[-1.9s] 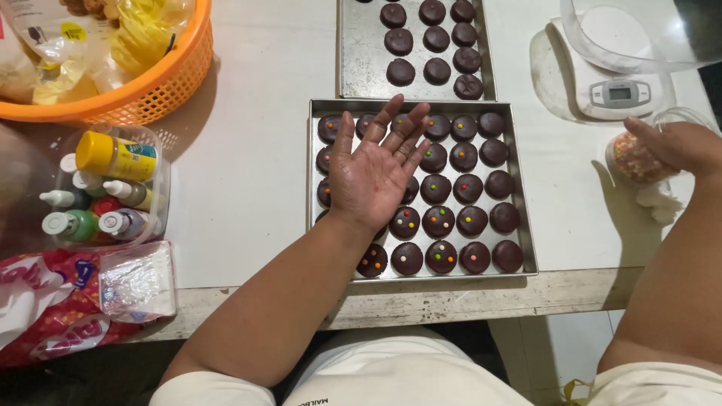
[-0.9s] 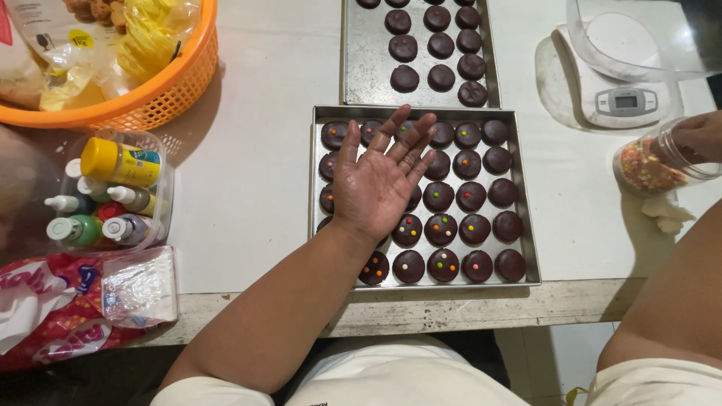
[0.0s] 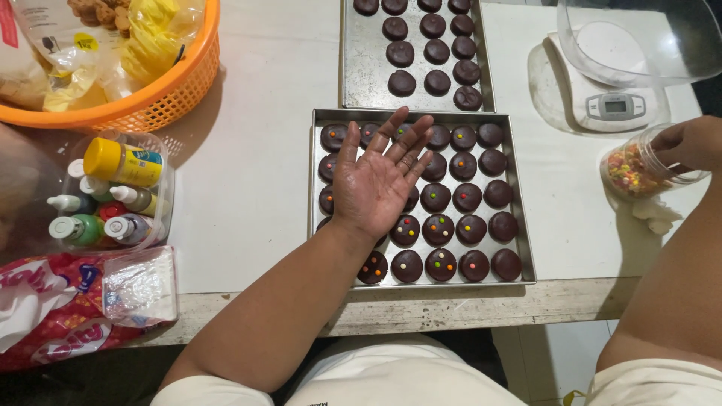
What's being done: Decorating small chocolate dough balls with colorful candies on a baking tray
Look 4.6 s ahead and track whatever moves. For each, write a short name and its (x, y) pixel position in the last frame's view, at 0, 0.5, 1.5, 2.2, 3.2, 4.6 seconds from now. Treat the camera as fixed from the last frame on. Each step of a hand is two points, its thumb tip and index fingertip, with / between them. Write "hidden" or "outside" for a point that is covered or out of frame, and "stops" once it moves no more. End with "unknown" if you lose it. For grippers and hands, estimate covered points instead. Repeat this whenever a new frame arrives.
handful of small colorful candies: hidden hidden hidden (390, 174) (395, 177) (368, 162)
left hand: (356, 121)/(404, 111) (358, 121)/(406, 111) (367, 119)/(418, 109) (371, 120)/(422, 105) (367, 127)/(413, 122) (336, 107)/(388, 91)
right hand: (645, 160)/(649, 152) (649, 159)/(653, 154) (548, 119)/(541, 106) (411, 168)/(402, 172) (409, 152)/(395, 150) (468, 128)/(468, 124)

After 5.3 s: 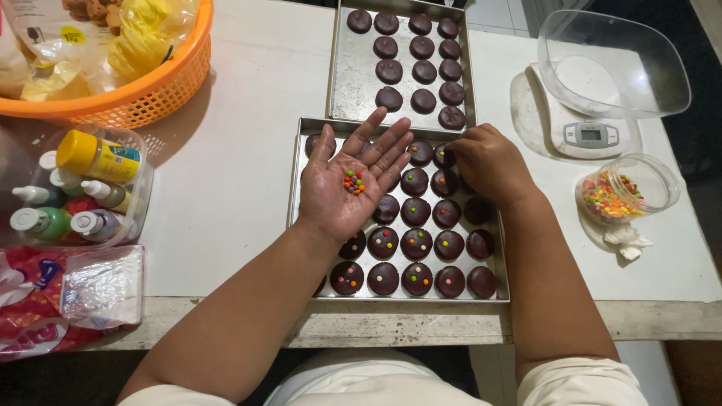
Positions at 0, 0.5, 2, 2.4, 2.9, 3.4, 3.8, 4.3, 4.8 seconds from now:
left hand: (325, 124)/(382, 111) (333, 127)/(391, 118) (337, 128)/(398, 122) (329, 125)/(385, 116) stops
right hand: (455, 153)/(450, 149) (428, 163)/(419, 158) (431, 153)/(434, 146) (474, 133)/(477, 130) (472, 141)/(474, 137) (472, 142)/(473, 137) (463, 153)/(464, 149) (458, 156)/(461, 154) (457, 160)/(459, 158)

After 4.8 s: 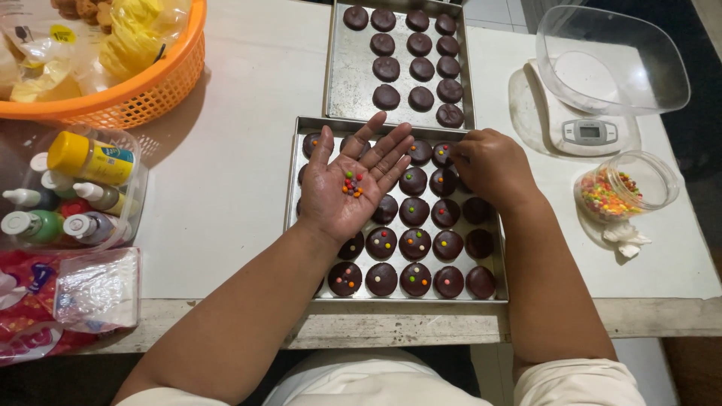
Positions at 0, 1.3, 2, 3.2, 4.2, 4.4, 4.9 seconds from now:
handful of small colorful candies: (352, 184) (369, 198) (371, 202) (353, 187) (354, 187) (355, 188) (367, 198)
left hand: (323, 124)/(381, 115) (352, 135)/(412, 137) (356, 135)/(421, 140) (328, 125)/(387, 118) (329, 125)/(387, 117) (333, 125)/(390, 119) (346, 131)/(407, 128)
right hand: (455, 159)/(457, 157) (404, 182)/(399, 179) (385, 197)/(382, 190) (482, 136)/(484, 134) (486, 145)/(478, 143) (487, 140)/(476, 135) (391, 198)/(385, 195)

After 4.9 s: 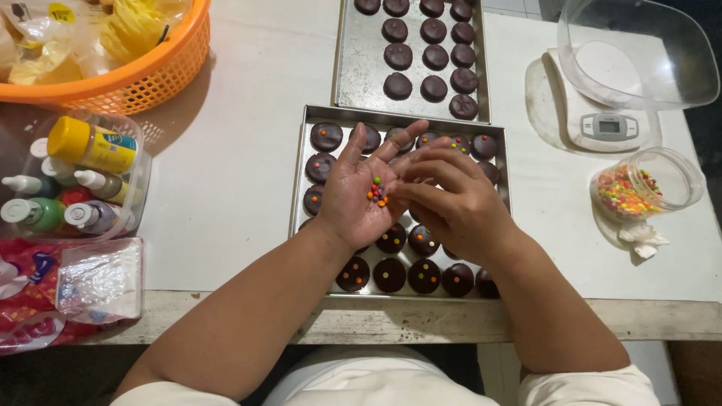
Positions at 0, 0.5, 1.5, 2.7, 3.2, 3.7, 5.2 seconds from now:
handful of small colorful candies: (377, 193) (378, 193) (364, 183) (365, 183) (369, 186) (373, 191) (367, 182)
left hand: (357, 123)/(421, 121) (358, 122)/(426, 121) (341, 117)/(402, 112) (343, 116)/(403, 111) (349, 119)/(411, 117) (356, 125)/(423, 125) (343, 118)/(402, 114)
right hand: (402, 194)/(396, 191) (386, 202)/(387, 197) (500, 147)/(500, 143) (510, 144)/(499, 143) (405, 193)/(392, 191) (385, 201)/(383, 198) (489, 145)/(490, 141)

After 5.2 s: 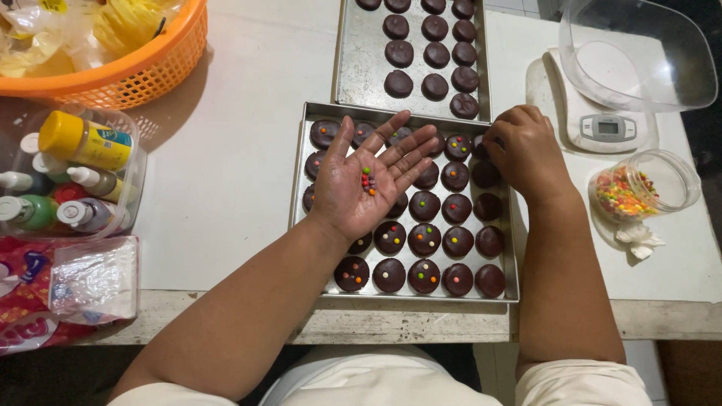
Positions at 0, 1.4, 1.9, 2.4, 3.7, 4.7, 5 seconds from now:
right hand: (489, 144)/(490, 141) (440, 155)/(434, 151) (379, 173)/(379, 171) (376, 174)/(377, 170) (496, 153)/(501, 149) (469, 171)/(466, 170) (477, 176)/(463, 173)

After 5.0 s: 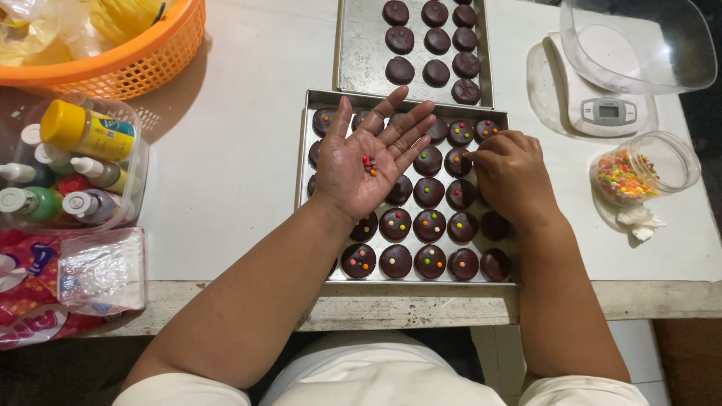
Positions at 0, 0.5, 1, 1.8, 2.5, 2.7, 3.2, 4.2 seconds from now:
left hand: (345, 96)/(405, 91) (351, 95)/(416, 93) (354, 96)/(422, 96) (344, 97)/(403, 92) (344, 96)/(402, 91) (344, 95)/(402, 91) (344, 95)/(401, 91) (327, 96)/(378, 84)
right hand: (481, 162)/(467, 159) (456, 148)/(450, 145) (385, 165)/(386, 158) (474, 133)/(479, 133) (472, 166)/(472, 167) (473, 166)/(472, 166) (476, 163)/(474, 164) (481, 170)/(470, 168)

